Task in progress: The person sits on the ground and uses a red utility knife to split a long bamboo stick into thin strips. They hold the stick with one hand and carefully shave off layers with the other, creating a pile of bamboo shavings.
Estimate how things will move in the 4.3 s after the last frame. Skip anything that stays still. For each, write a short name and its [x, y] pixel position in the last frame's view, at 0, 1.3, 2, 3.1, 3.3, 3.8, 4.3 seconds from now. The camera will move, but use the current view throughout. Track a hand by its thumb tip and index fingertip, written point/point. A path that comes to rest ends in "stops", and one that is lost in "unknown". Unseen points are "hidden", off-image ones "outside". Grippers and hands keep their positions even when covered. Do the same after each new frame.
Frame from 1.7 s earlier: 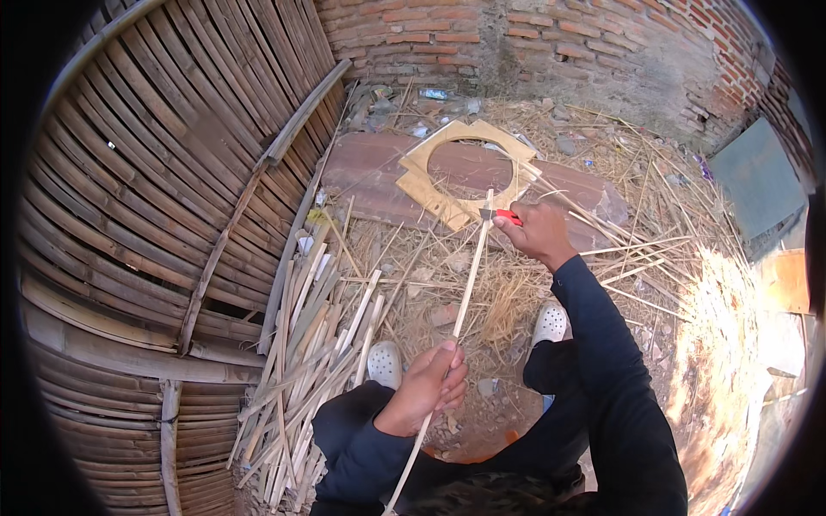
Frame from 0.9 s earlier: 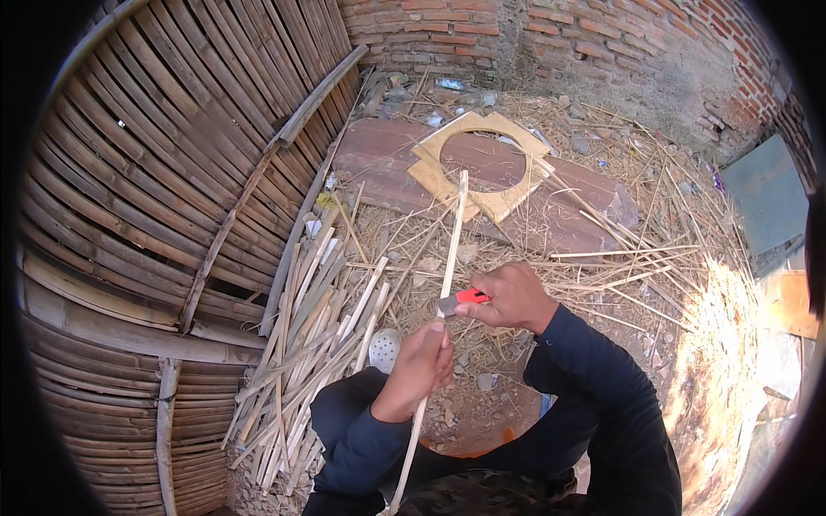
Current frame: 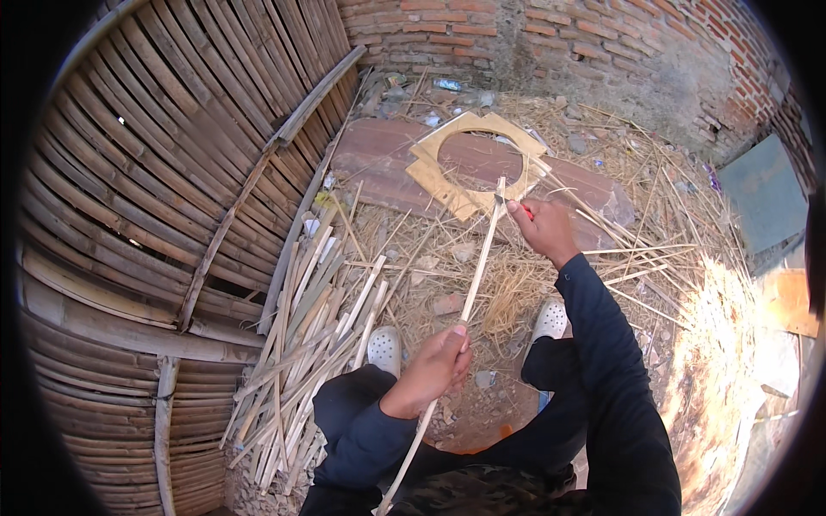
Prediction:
long pale bamboo stick: [467, 307] [489, 311] [447, 293] [448, 310] [423, 298] [441, 302] [442, 299]
red utility knife: [523, 209] hidden [475, 295] [546, 201] [480, 294] [467, 304] [477, 281]
left hand: [464, 324]/[465, 351] [476, 349]/[473, 371] [449, 323]/[450, 343] [449, 341]/[454, 354] [428, 322]/[437, 333] [433, 327]/[439, 347] [437, 332]/[443, 349]
right hand: [507, 206]/[525, 224] [576, 175]/[578, 200] [461, 298]/[490, 287] [535, 201]/[554, 226] [467, 308]/[495, 300] [453, 309]/[478, 296] [461, 288]/[485, 281]

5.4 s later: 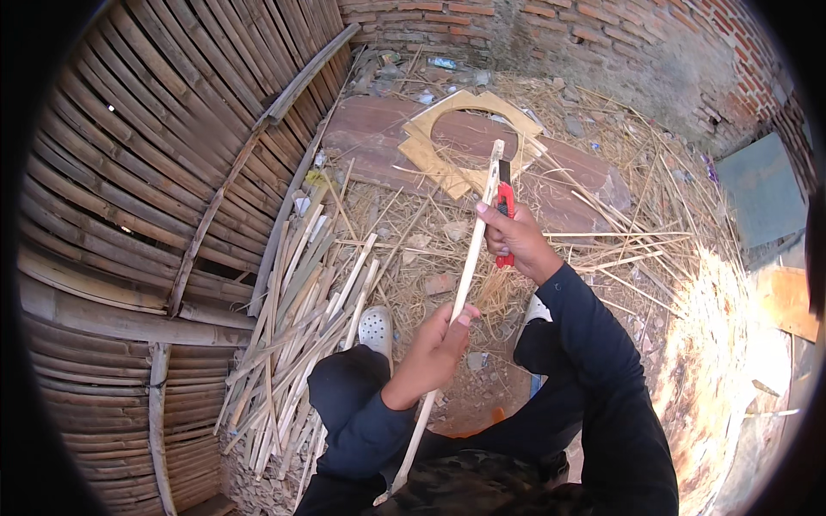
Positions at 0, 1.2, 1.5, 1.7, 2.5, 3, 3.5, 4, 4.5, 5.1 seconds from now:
long pale bamboo stick: [463, 286] [456, 279] [468, 284] [446, 275] [450, 283] [464, 294] [450, 277] [445, 282] [460, 292] [459, 291]
red utility knife: [505, 210] [496, 215] [523, 187] [504, 213] [487, 229] [511, 192] [476, 262] [473, 258] [499, 211] [505, 203]
left hand: [467, 317]/[479, 315] [464, 319]/[469, 317] [469, 329]/[476, 327] [449, 315]/[462, 313] [453, 329]/[460, 320] [462, 341]/[470, 333] [451, 327]/[460, 319] [449, 331]/[453, 324] [464, 340]/[463, 334] [462, 327]/[469, 320]
right hand: [480, 207]/[490, 221] [477, 222]/[505, 220] [509, 189]/[530, 195] [485, 217]/[510, 224] [465, 241]/[494, 232] [496, 195]/[517, 203] [457, 278]/[490, 268] [454, 269]/[484, 261] [484, 213]/[506, 215] [503, 173]/[516, 218]

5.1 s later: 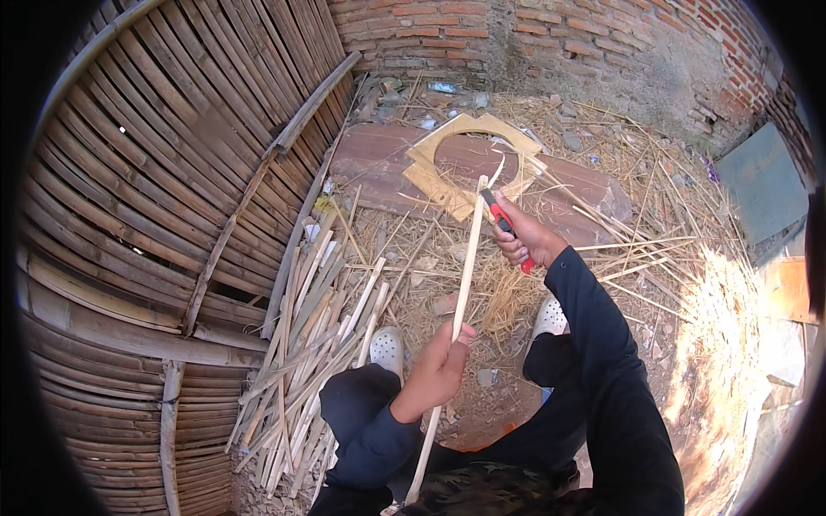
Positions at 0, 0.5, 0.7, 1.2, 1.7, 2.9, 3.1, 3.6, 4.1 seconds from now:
long pale bamboo stick: [461, 306] [445, 294] [441, 294] [460, 305] [436, 295] [452, 299] [463, 305] [442, 297] [441, 294]
red utility knife: [502, 221] [475, 277] [470, 271] [495, 224] [503, 234] [487, 243] [503, 216] [488, 256] [472, 281]
left hand: [465, 340]/[472, 333] [451, 338]/[453, 326] [447, 334]/[448, 323] [462, 354]/[462, 342] [437, 320]/[453, 320] [455, 333]/[459, 348] [468, 345]/[469, 359] [448, 320]/[456, 330] [451, 329]/[459, 334]
right hand: [499, 192]/[514, 234] [457, 294]/[487, 279] [455, 287]/[484, 270] [476, 231]/[500, 228] [477, 233]/[506, 252] [470, 249]/[498, 247] [486, 219]/[511, 224] [466, 260]/[494, 275] [451, 301]/[480, 291]

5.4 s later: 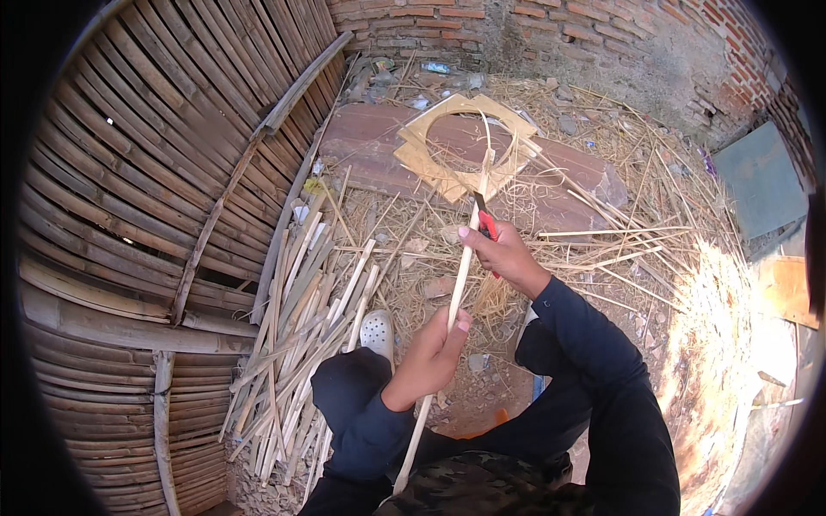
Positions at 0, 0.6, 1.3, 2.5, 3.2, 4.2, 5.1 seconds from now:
long pale bamboo stick: [458, 289] [436, 263] [440, 270] [485, 268] [433, 270] [468, 288] [469, 270]
red utility knife: [488, 227] [465, 274] [472, 248] [538, 189] [459, 265] [521, 179] [515, 191]
left hand: [464, 324]/[468, 319] [437, 309]/[433, 280] [438, 319]/[434, 287] [468, 332]/[466, 303] [436, 309]/[441, 289] [459, 333]/[458, 303] [458, 322]/[474, 307]
right hand: [462, 231]/[470, 248] [449, 288]/[479, 276] [453, 264]/[486, 247] [532, 163]/[545, 204] [441, 279]/[477, 263] [501, 175]/[526, 189] [495, 180]/[486, 200]

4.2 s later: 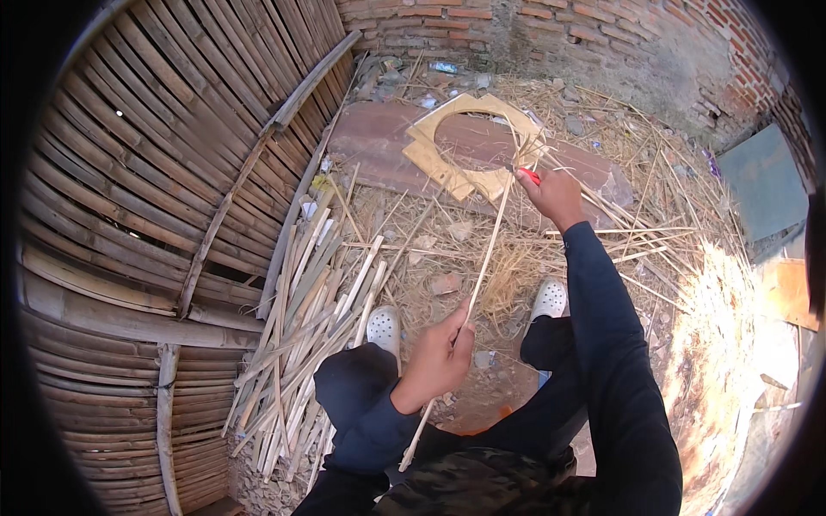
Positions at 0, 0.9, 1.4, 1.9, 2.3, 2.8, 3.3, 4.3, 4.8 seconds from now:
long pale bamboo stick: [479, 281] [480, 263] [438, 255] [440, 261] [481, 283] [448, 269] [444, 254] [465, 273] [445, 270]
red utility knife: [530, 177] [525, 188] [465, 276] [466, 252] [545, 176] [511, 216] [466, 274] [510, 199] [514, 219]
left hand: [469, 326]/[469, 296] [469, 314]/[484, 300] [442, 302]/[443, 279] [439, 312]/[438, 288] [462, 339]/[462, 317] [445, 316]/[451, 295] [444, 313]/[440, 283] [456, 331]/[456, 303] [443, 307]/[454, 292]
right hand: [511, 173]/[535, 187] [506, 176]/[497, 195] [448, 291]/[487, 277] [448, 270]/[482, 257] [525, 175]/[547, 186] [492, 215]/[518, 232] [447, 291]/[480, 276] [490, 204]/[518, 209] [505, 193]/[526, 237]

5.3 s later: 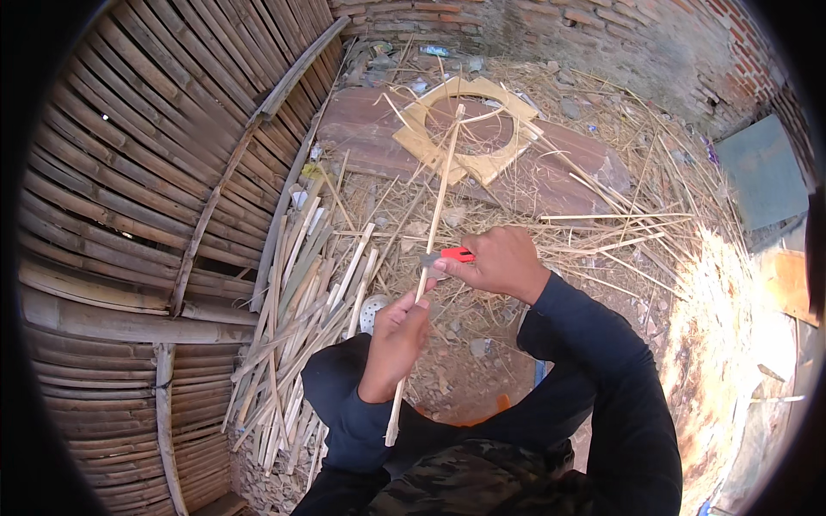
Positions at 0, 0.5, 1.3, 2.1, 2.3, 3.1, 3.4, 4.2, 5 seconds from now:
long pale bamboo stick: [429, 255] [434, 265] [437, 253] [442, 259] [435, 246] [442, 239] [438, 239] [436, 260] [441, 255]
red utility knife: [457, 255] [474, 209] [508, 204] [483, 214] [465, 252] [482, 217] [491, 200] [455, 267] [479, 196]
left hand: [426, 300]/[436, 284] [433, 312]/[439, 286] [436, 313]/[427, 285] [433, 326]/[428, 299] [431, 328]/[421, 298] [439, 321]/[426, 287] [433, 319]/[423, 288] [428, 314]/[444, 295] [434, 312]/[452, 297]
right hand: [440, 270]/[476, 263] [453, 220]/[486, 213] [500, 177]/[515, 219] [465, 223]/[493, 221] [448, 255]/[476, 251] [497, 185]/[510, 215] [486, 196]/[501, 224] [437, 289]/[472, 262] [457, 211]/[490, 199]

